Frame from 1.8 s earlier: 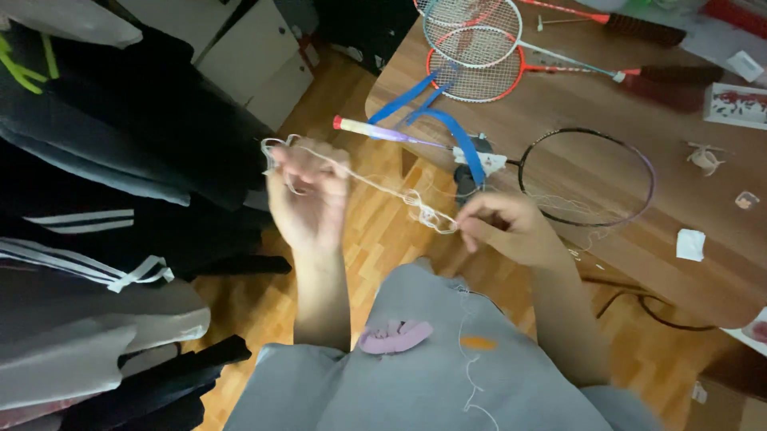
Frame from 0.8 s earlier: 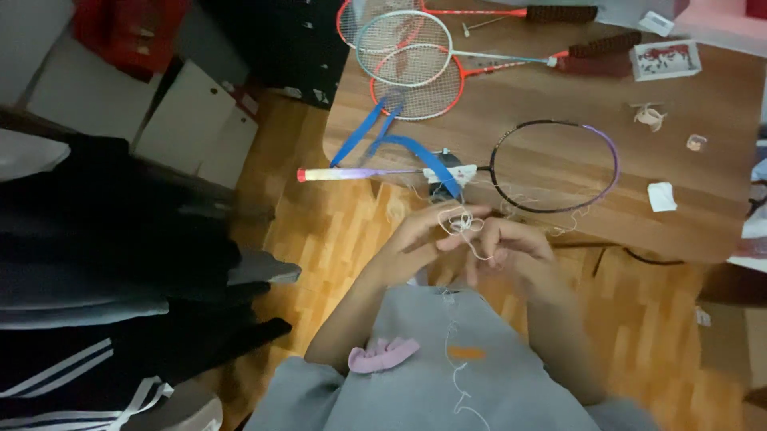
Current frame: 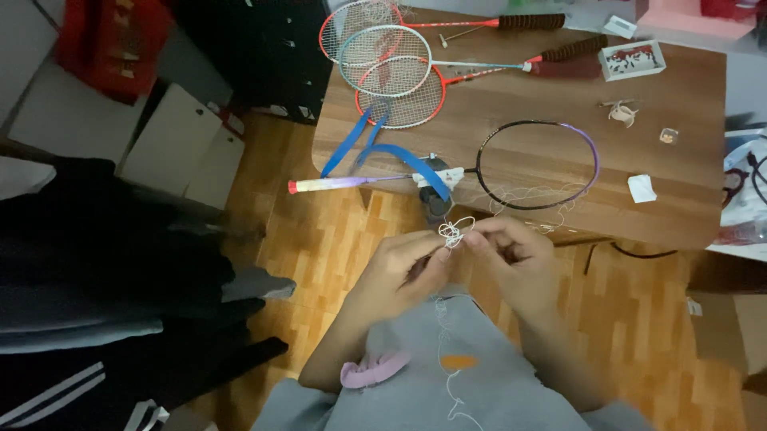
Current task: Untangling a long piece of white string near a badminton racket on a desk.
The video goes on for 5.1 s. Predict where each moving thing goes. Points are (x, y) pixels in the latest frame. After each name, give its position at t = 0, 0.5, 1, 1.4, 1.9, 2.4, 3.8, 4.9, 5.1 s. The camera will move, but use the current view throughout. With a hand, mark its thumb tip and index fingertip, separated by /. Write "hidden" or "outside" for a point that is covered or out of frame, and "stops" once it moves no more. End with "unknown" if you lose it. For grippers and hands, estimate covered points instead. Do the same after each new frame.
long white string: (453, 233) (464, 253) (490, 249) (520, 249) (497, 246) (500, 238) (498, 251) (509, 264) (515, 264)
left hand: (445, 250)/(461, 255) (459, 260)/(457, 252) (494, 252)/(492, 239) (511, 254)/(521, 238) (485, 232)/(497, 226) (490, 222)/(504, 230) (493, 239)/(502, 232) (499, 262)/(500, 256) (505, 264)/(504, 261)
right hand: (467, 236)/(469, 232) (473, 252)/(472, 247) (507, 247)/(502, 242) (539, 232)/(536, 226) (543, 266)/(521, 214) (526, 239)/(516, 235) (547, 338)/(525, 240) (562, 311)/(523, 241) (548, 272)/(527, 245)

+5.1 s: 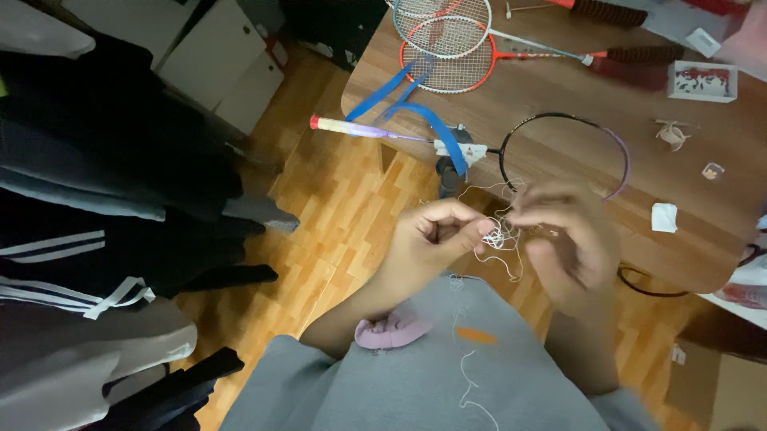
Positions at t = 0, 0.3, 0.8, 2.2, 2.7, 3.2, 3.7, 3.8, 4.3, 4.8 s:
long white string: (496, 236) (499, 230) (490, 232) (510, 211) (503, 221) (499, 221) (500, 223) (501, 220) (505, 225) (515, 222)
left hand: (487, 233)/(487, 230) (487, 236)/(489, 232) (482, 231)/(486, 228) (503, 227)/(505, 217) (506, 229)/(499, 218) (500, 229)/(489, 227) (492, 224)/(494, 219) (490, 228)/(493, 221) (496, 237)/(495, 222) (498, 230)/(498, 223)
right hand: (525, 245)/(513, 216) (475, 261)/(499, 244) (488, 260)/(495, 230) (511, 226)/(518, 221) (503, 225)/(505, 225) (504, 231)/(506, 224) (502, 222)/(506, 216) (498, 230)/(506, 217) (500, 234)/(509, 219) (535, 214)/(541, 215)

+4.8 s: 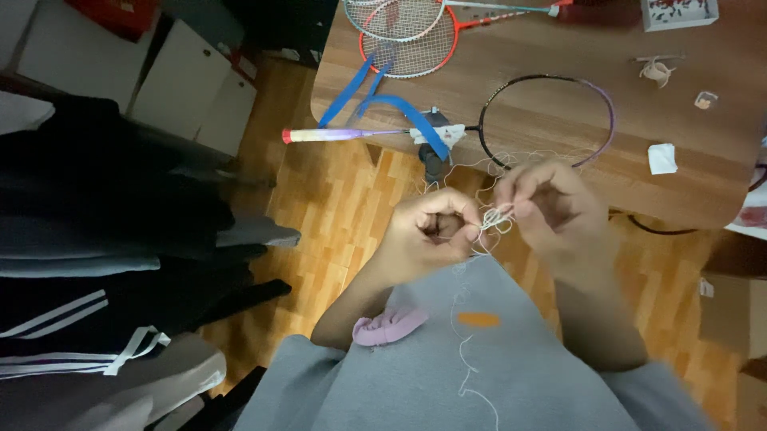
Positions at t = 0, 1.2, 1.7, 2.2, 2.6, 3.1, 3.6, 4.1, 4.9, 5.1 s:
long white string: (494, 220) (491, 218) (478, 209) (485, 193) (467, 205) (470, 192) (470, 191) (442, 185) (470, 187) (470, 186)
left hand: (478, 232)/(476, 225) (475, 226)/(478, 224) (459, 211)/(470, 207) (471, 215)/(473, 205) (463, 219)/(463, 209) (462, 191)/(466, 186) (433, 179)/(445, 182) (395, 165)/(403, 169) (444, 186)/(437, 166) (456, 198)/(445, 177)
right hand: (512, 209)/(519, 209) (499, 208)/(503, 195) (472, 228)/(477, 188) (487, 201)/(487, 191) (469, 211)/(467, 206) (468, 199)/(468, 201) (514, 183)/(506, 184) (526, 195)/(539, 139) (459, 246)/(471, 182) (465, 203)/(464, 188)

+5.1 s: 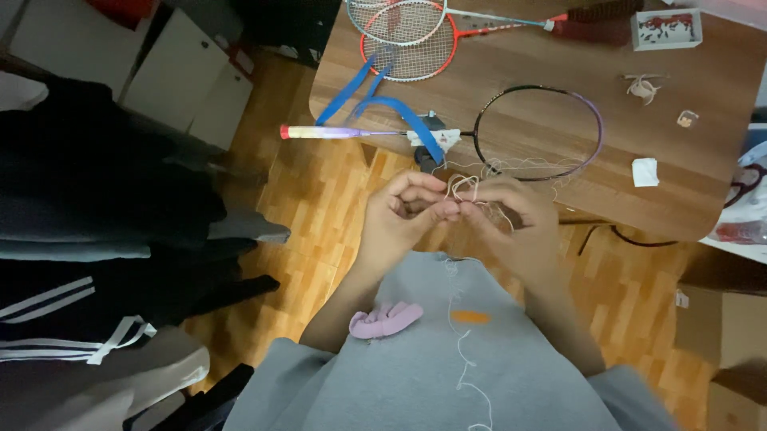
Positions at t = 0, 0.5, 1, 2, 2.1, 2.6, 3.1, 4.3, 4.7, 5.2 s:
long white string: (465, 194) (476, 201) (475, 203) (478, 204) (483, 203) (465, 209) (459, 216) (320, 237) (501, 159) (516, 172)
left hand: (450, 205)/(441, 184) (465, 218)/(453, 187) (463, 217)/(445, 201) (457, 230)/(463, 203) (462, 231)/(468, 209) (438, 190)/(443, 193) (412, 202)/(420, 217) unknown
right hand: (459, 210)/(459, 195) (471, 209)/(475, 204) (465, 214)/(476, 212) (481, 196)/(485, 190) (485, 195)/(487, 184) (476, 229)/(481, 205) (497, 220)/(496, 232) (576, 154)/(573, 165) (456, 195)/(454, 190) (578, 172)/(592, 171)

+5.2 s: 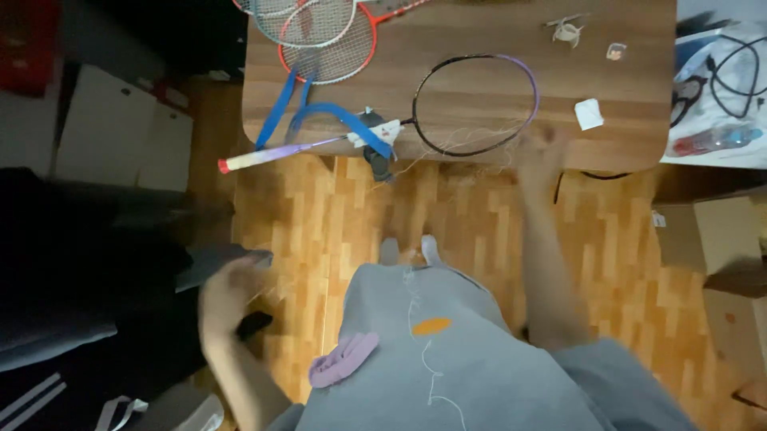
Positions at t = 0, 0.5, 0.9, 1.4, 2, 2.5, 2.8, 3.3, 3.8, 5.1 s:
long white string: (455, 152) (465, 139) (510, 172) (522, 149) (468, 131) (452, 135) (445, 135) (430, 144) (427, 146) (513, 116)
left hand: (259, 277)/(259, 268) (365, 198)/(377, 194) (522, 187)/(518, 178) (534, 222)/(541, 228) (423, 152)/(410, 137) (399, 159)/(404, 156) (384, 169)/(393, 168) (383, 167)/(393, 172) (378, 169)/(390, 173) (471, 184)/(478, 180)
right hand: (514, 134)/(527, 129) (539, 204)/(543, 203) (530, 377)/(539, 372) (559, 202)/(549, 209) (531, 121)/(523, 119) (531, 125)/(526, 119) (530, 127)/(524, 121) (438, 154)/(441, 158) (432, 162)/(434, 166) (721, 237)/(719, 245)

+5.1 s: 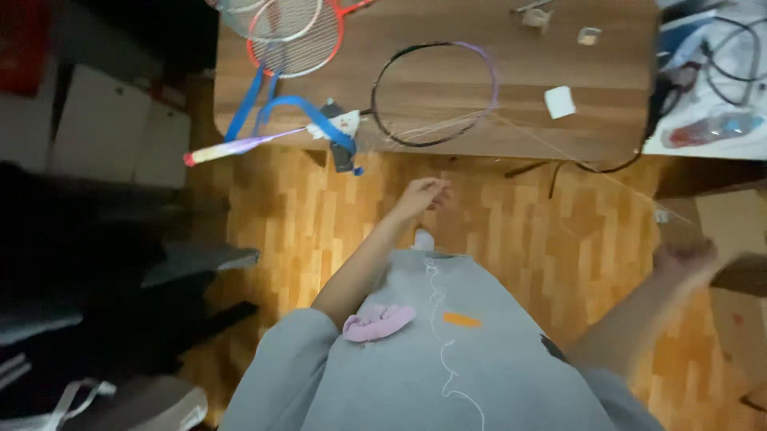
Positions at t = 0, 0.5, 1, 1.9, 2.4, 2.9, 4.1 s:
long white string: (494, 116) (527, 170) (490, 132) (494, 115) (490, 109) (478, 114) (477, 114)
left hand: (440, 186)/(448, 182) (517, 146)/(525, 152) (514, 252)/(518, 259) (386, 149)/(378, 137) (333, 191)/(339, 187) (327, 185)/(325, 179) (377, 168)/(375, 157)
right hand: (710, 240)/(707, 248) (757, 381)/(747, 385) (505, 160)/(501, 165) (634, 168)/(637, 169) (635, 162)/(633, 166) (648, 149)/(645, 159) (657, 142)/(648, 141)

